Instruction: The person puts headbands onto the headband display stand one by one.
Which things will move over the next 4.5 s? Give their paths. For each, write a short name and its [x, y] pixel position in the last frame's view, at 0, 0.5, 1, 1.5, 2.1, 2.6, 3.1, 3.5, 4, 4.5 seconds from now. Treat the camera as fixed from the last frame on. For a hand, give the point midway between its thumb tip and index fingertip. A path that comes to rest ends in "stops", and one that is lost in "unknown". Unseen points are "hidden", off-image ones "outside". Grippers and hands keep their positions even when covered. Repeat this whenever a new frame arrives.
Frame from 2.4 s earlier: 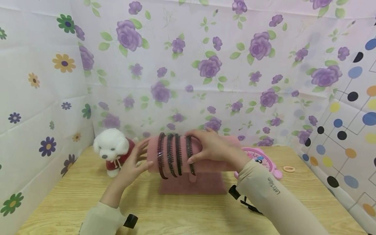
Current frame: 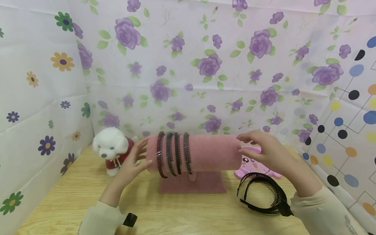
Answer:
black toothed headband: [268, 178] [268, 178] [268, 178] [268, 178] [269, 178] [269, 178] [269, 176] [270, 170] [271, 155] [261, 141]
right hand: [235, 145] [250, 156] [258, 167] [264, 176] [265, 180] [267, 179] [264, 175] [264, 170] [268, 156] [256, 141]

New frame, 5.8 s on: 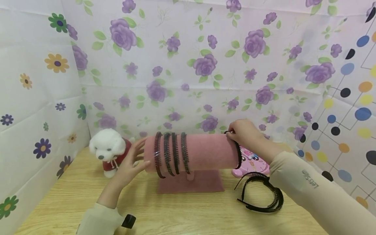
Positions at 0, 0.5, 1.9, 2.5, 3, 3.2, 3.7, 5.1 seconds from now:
black toothed headband: [239, 148] [234, 151] [232, 150] [228, 151] [223, 152] [220, 151] [213, 152] [197, 153]
right hand: [226, 133] [225, 134] [222, 145] [219, 148] [214, 147] [212, 147] [206, 147] [192, 147]

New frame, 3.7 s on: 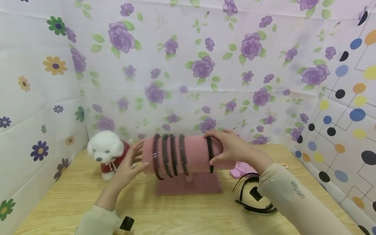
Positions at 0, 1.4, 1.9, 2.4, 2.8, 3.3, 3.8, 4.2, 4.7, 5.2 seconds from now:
black toothed headband: [211, 153] [195, 154] stops
black toothed headband: [256, 176] [256, 176] [256, 176] [256, 176] [256, 176] [256, 176] [256, 176] [256, 176] [256, 176] [266, 174]
right hand: [204, 148] [190, 148] [192, 144] [210, 140] [229, 145] [248, 157] [255, 164] [260, 168] [262, 177] [262, 181]

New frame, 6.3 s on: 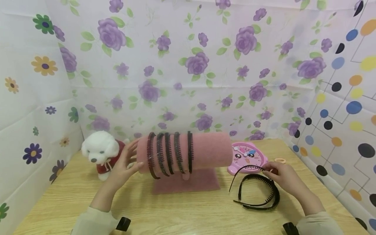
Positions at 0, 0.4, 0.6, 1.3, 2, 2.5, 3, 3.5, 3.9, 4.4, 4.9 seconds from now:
black toothed headband: [261, 168] [263, 166] [263, 162] [261, 145] [243, 140] [235, 143] [229, 147] [227, 149] [225, 150] [222, 151] [218, 150]
right hand: [258, 170] [258, 166] [259, 163] [256, 146] [234, 135] [224, 132] [221, 132] [223, 134] [220, 134] [214, 133] [213, 135]

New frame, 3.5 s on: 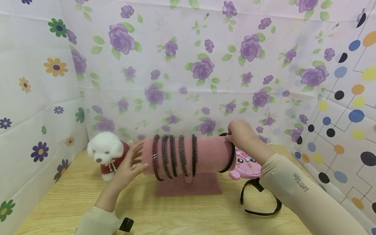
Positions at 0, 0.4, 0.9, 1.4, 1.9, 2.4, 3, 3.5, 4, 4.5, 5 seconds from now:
black toothed headband: [233, 151] [231, 152] [228, 153] [225, 152] [225, 153] [223, 153] [219, 154] [215, 154] [211, 154] [207, 154] [204, 154]
right hand: [227, 138] [224, 137] [219, 137] [217, 139] [219, 147] [216, 148] [212, 148] [209, 147] [205, 147] [201, 148] [199, 147]

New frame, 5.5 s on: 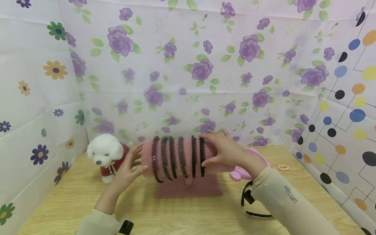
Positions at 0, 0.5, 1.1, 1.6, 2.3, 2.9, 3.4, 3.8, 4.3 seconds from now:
black toothed headband: [250, 183] [250, 183] [250, 183] [250, 183] [250, 183] [250, 183] [263, 180] [265, 180] [265, 175]
right hand: [198, 148] [205, 143] [232, 146] [243, 157] [254, 171] [261, 183] [263, 185] [264, 184] [265, 180]

